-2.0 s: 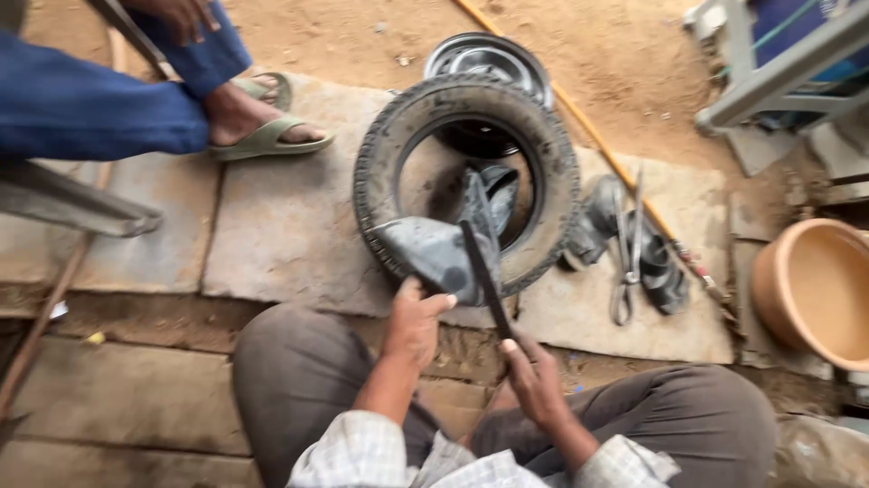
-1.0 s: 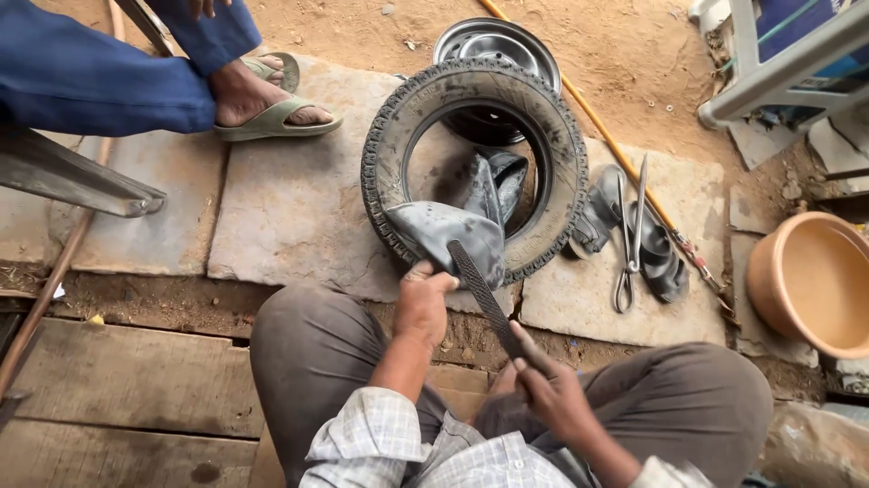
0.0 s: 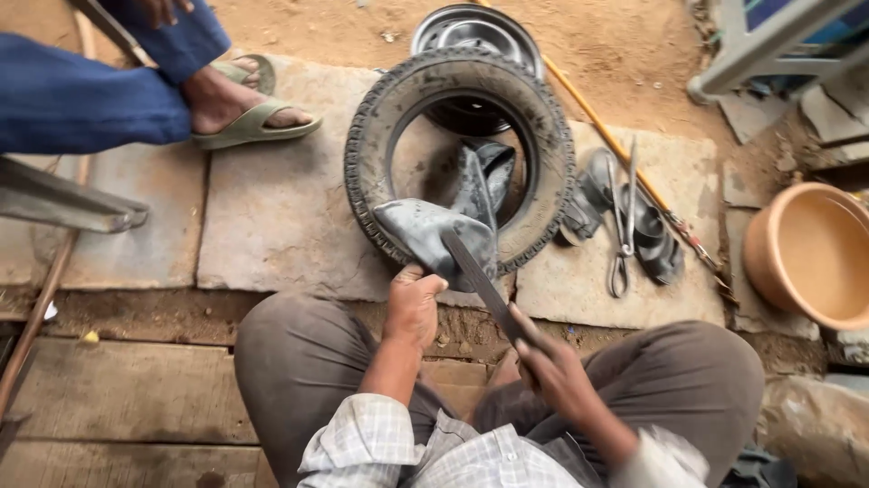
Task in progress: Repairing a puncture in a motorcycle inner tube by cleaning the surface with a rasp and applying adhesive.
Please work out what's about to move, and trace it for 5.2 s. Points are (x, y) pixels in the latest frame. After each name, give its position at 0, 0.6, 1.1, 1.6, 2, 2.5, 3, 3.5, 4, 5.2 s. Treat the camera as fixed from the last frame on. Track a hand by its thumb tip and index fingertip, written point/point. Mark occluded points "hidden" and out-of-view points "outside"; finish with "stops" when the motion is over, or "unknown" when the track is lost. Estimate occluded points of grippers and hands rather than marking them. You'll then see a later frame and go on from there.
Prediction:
dark metal rasp: (481, 285) (480, 286) (483, 283) (488, 278) (456, 208) (448, 174) (447, 235) (464, 230) (468, 265) (450, 216)
grey rubber inner tube: (452, 224) (448, 221) (453, 219) (457, 220) (446, 221) (443, 204) (455, 232) (461, 216) (454, 223) (454, 222)
left hand: (444, 282)/(443, 266) (444, 279)/(445, 260) (445, 274)/(445, 257) (448, 275)/(444, 259) (442, 277)/(443, 262) (452, 260)/(451, 253) (452, 285)/(457, 273) (462, 275)/(465, 268) (455, 277)/(460, 275) (450, 275)/(454, 265)
right hand: (516, 339)/(509, 304) (520, 350)/(512, 309) (520, 338)/(513, 299) (525, 331)/(519, 297) (490, 273)/(486, 238) (486, 250)/(483, 210) (477, 293)/(476, 253) (493, 295)/(491, 256) (497, 322)/(496, 286) (479, 278)/(479, 238)

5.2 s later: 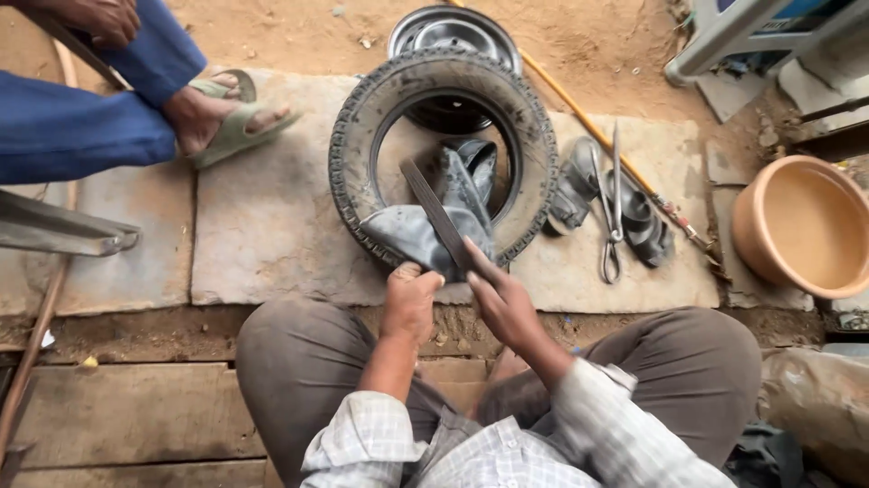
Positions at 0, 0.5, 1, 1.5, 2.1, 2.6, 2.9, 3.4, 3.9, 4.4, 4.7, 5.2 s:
dark metal rasp: (437, 218) (445, 239) (565, 196) (504, 250) (443, 209) (464, 184) (448, 172) (441, 192) (446, 178) (443, 176) (453, 221) (458, 283)
left hand: (442, 277)/(445, 267) (449, 276)/(453, 272) (442, 282)/(445, 267) (411, 253)/(421, 270) (398, 257)/(399, 280) (399, 236)/(413, 234) (399, 249)/(418, 250) (395, 251)/(410, 249) (444, 277)/(428, 247) (443, 289)/(435, 267) (437, 277)/(429, 264) (426, 276)/(421, 261)
right hand: (469, 279)/(468, 239) (477, 297)/(475, 258) (551, 259)/(552, 269) (521, 287)/(526, 289) (463, 259)/(455, 254) (471, 239)/(468, 239) (463, 234)/(455, 232) (453, 240)/(457, 242) (454, 231)/(458, 231) (461, 232)/(464, 224) (493, 273)/(488, 248) (501, 333)/(492, 295)

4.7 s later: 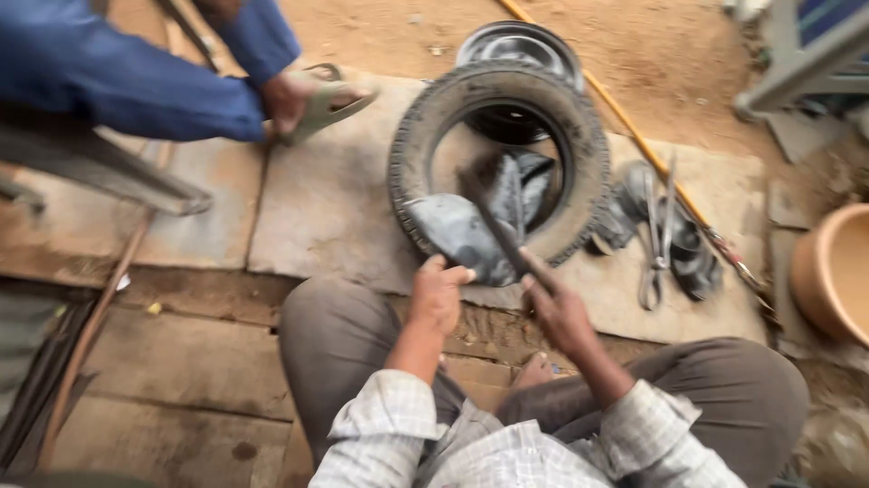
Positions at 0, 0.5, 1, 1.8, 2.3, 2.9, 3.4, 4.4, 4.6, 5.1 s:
dark metal rasp: (496, 228) (492, 286) (488, 271) (461, 214) (469, 213) (474, 204) (472, 219) (465, 219) (496, 250) (491, 235)
right hand: (527, 281)/(525, 257) (527, 338)/(523, 303) (522, 321)/(519, 285) (488, 271)/(490, 235) (494, 271)/(497, 238) (493, 260)/(498, 229) (492, 277)/(497, 244) (489, 278)/(492, 244) (526, 306)/(527, 272) (518, 290)/(520, 257)

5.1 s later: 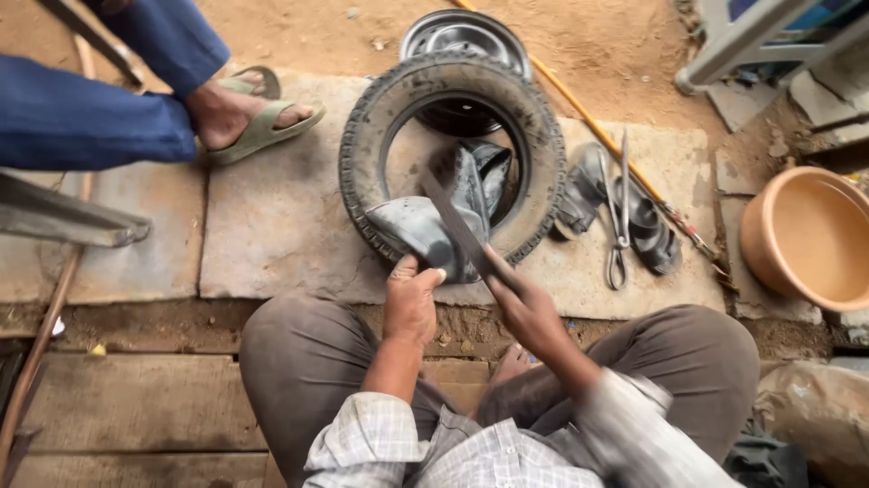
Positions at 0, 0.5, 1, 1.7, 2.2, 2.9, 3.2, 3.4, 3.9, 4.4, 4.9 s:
dark metal rasp: (456, 228) (443, 205) (421, 187) (459, 259) (447, 238) (461, 273) (441, 214) (467, 291) (469, 287) (467, 273) (470, 265)
right hand: (491, 283)/(489, 247) (474, 263)/(472, 224) (452, 252)/(452, 210) (500, 312)/(494, 271) (488, 295)/(484, 255) (494, 329)/(489, 291) (473, 271)/(472, 233) (502, 348)/(497, 309) (510, 346)/(505, 307) (500, 330)/(498, 295) (498, 314)/(492, 288)

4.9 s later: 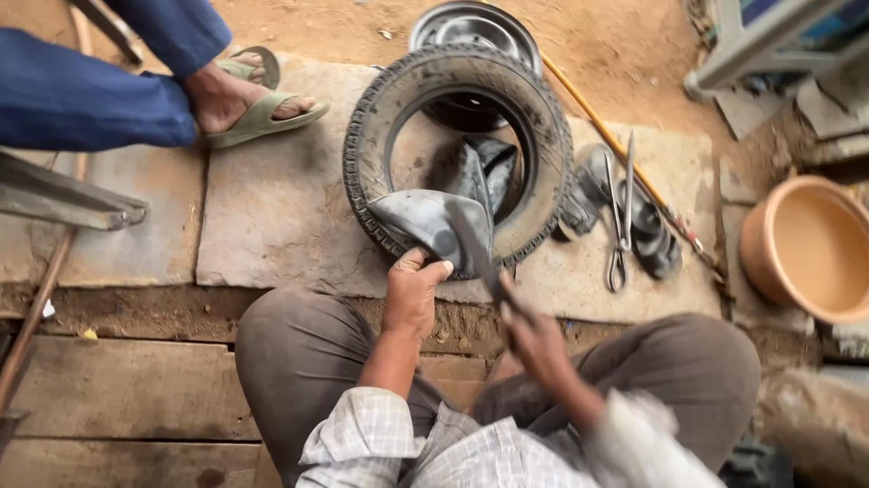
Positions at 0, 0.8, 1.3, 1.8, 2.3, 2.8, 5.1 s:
dark metal rasp: (481, 259) (446, 238) (466, 255) (478, 284) hidden hidden hidden
grey rubber inner tube: (449, 217) (445, 214) (455, 209) (458, 218) (460, 215) (473, 213) (484, 224)
left hand: (449, 262)/(450, 247) (443, 265)/(444, 251) (448, 265)/(448, 253) (452, 267)/(452, 254) (455, 275)/(456, 257) (443, 255)/(449, 250) (461, 249)/(470, 256)
right hand: (507, 310)/(502, 284) (474, 297)/(473, 257) (490, 310)/(487, 271) (505, 331)/(504, 292) (623, 229)/(620, 233) (745, 409)/(747, 411) (801, 324)/(836, 308)

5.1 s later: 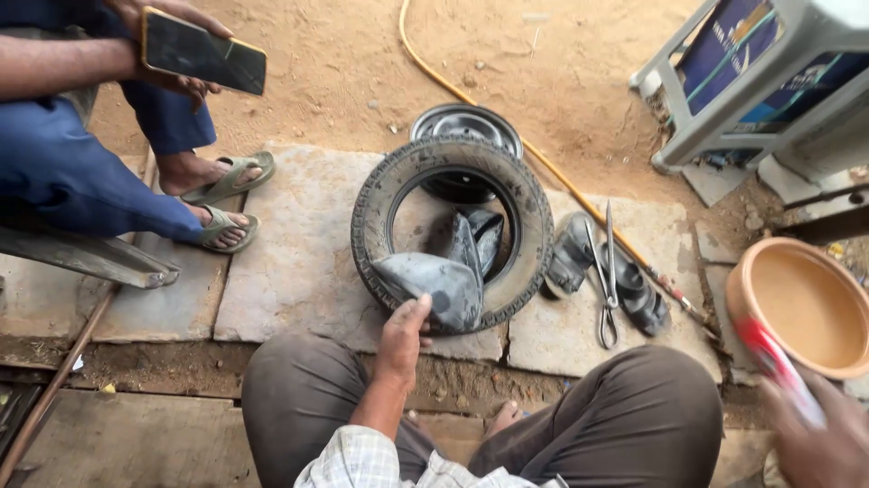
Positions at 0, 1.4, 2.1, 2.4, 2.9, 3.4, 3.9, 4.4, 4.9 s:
grey rubber inner tube: (444, 277) (439, 267) (439, 267) (439, 267) (439, 267) (439, 267) (439, 267) (430, 262) (431, 265)
red and white adhesive tube: (779, 369) (467, 304) (456, 316) (450, 312) (452, 308) (455, 308) (466, 345) (485, 271) (480, 261)
left hand: (421, 299)/(433, 306) (432, 308)/(443, 311) (427, 312)/(437, 320) (424, 309)/(437, 316) (431, 302)/(443, 309) (428, 299)/(439, 308) (433, 313)/(439, 313) (404, 278)/(423, 281) (409, 279)/(427, 286)
right hand: (740, 363)/(770, 346) (510, 289)/(512, 293) (491, 302)/(488, 294) (479, 313)/(477, 292) (475, 305)/(477, 287) (489, 302)/(489, 277) (462, 322)/(461, 356) (483, 268)/(472, 283) (470, 259)/(471, 268)

